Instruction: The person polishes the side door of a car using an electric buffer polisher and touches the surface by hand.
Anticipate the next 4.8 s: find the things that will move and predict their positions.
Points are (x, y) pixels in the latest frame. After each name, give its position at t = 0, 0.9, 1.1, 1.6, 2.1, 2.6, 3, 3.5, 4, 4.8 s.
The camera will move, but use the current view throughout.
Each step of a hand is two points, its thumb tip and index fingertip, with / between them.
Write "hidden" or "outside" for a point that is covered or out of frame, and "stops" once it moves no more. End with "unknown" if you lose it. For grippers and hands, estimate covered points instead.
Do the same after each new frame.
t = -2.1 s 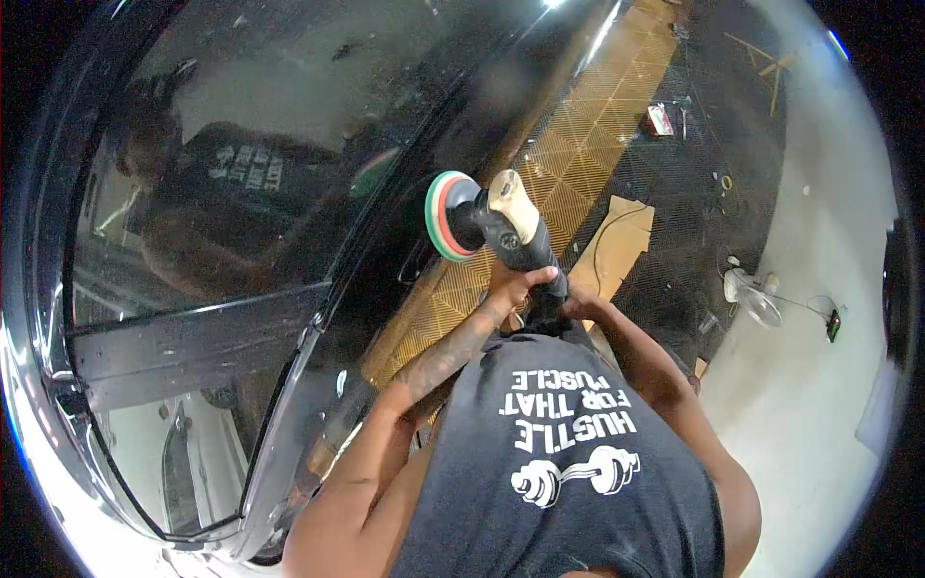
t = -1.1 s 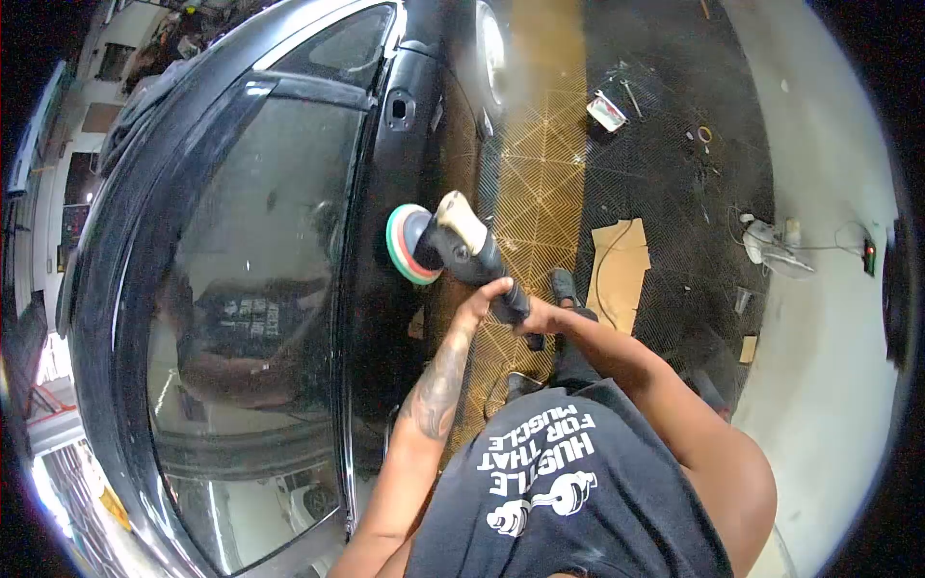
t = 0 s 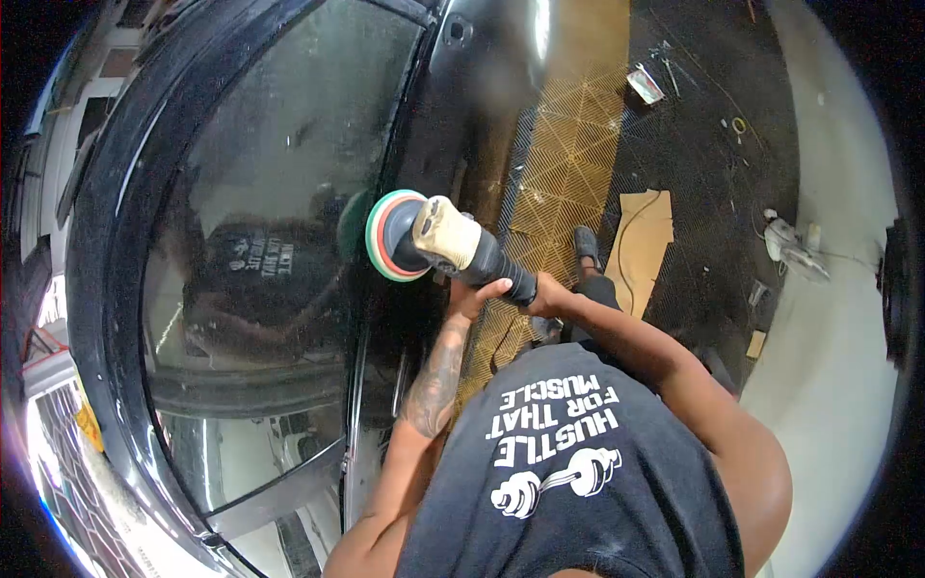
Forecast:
electric buffer polisher with green pad: (449, 247) (485, 194) (510, 102) (522, 87) (469, 290) (499, 161) (487, 121) (441, 328) (458, 203) (460, 278)
left hand: (505, 283)/(493, 252) (542, 210)/(534, 202) (555, 122)/(547, 117) (553, 114)/(549, 114) (524, 302)/(507, 276) (556, 183)/(544, 169) (536, 157)/(528, 141) (508, 354)/(493, 321) (518, 243)/(505, 221) (496, 319)/(503, 318)
right hand: (520, 311)/(519, 296) (554, 262)/(548, 248) (556, 187)/(548, 173) (540, 170)/(529, 153) (517, 320)/(514, 312) (565, 237)/(559, 224) (547, 220)/(540, 202) (530, 345)/(530, 333) (537, 295)/(534, 278) (494, 371)/(498, 366)

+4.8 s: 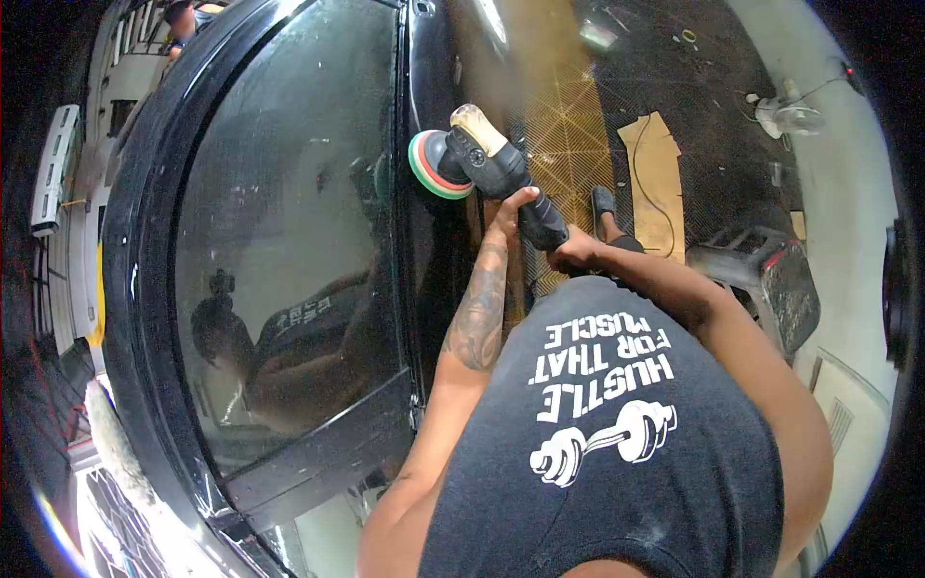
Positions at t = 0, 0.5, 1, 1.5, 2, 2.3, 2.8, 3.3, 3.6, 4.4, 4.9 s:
electric buffer polisher with green pad: (486, 163) (499, 226) (507, 198) (506, 341) (494, 221) (492, 260) (505, 370) (510, 368) (502, 359) (478, 266) (476, 287)
left hand: (531, 189)/(538, 192) (551, 266)/(537, 245) (561, 246)/(557, 234) (565, 348)/(544, 325) (544, 262)/(530, 249) (534, 312)/(517, 292) (554, 411)/(522, 377) (556, 411)/(526, 377) (560, 399)/(548, 369) (544, 299)/(542, 272) (538, 310)/(531, 280)
right hand: (551, 254)/(553, 249) (585, 289)/(581, 266) (579, 301)/(574, 287) (599, 332)/(592, 316) (558, 321)/(552, 308) (540, 365)/(538, 355) (577, 395)/(566, 375) (581, 404)/(567, 379) (601, 391)/(600, 360) (624, 311)/(632, 290) (629, 303)/(630, 270)

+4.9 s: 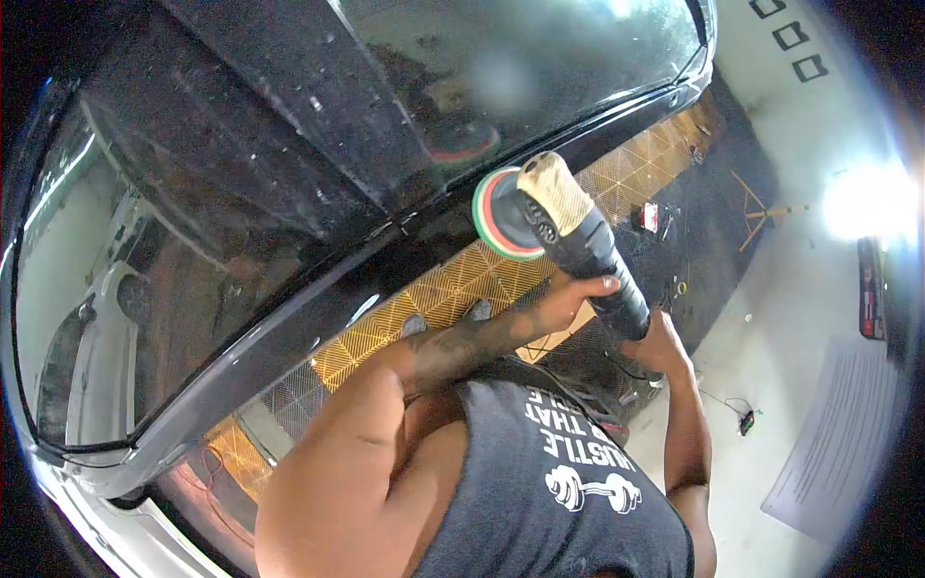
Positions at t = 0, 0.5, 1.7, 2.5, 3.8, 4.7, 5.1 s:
electric buffer polisher with green pad: (558, 221) (510, 254) (454, 278) (453, 291) (454, 291) (435, 305) (415, 299)
left hand: (612, 284)/(615, 265) (559, 319)/(558, 291) (485, 353)/(481, 303) (471, 353)/(464, 313) (463, 350)/(460, 322) (460, 361)/(453, 327) (449, 367)/(446, 325)
right hand: (628, 340)/(640, 325) (560, 368)/(575, 345) (447, 366)/(446, 341) (433, 372)/(440, 353) (434, 370)/(436, 355) (427, 380)/(423, 356) (420, 381)/(419, 354)

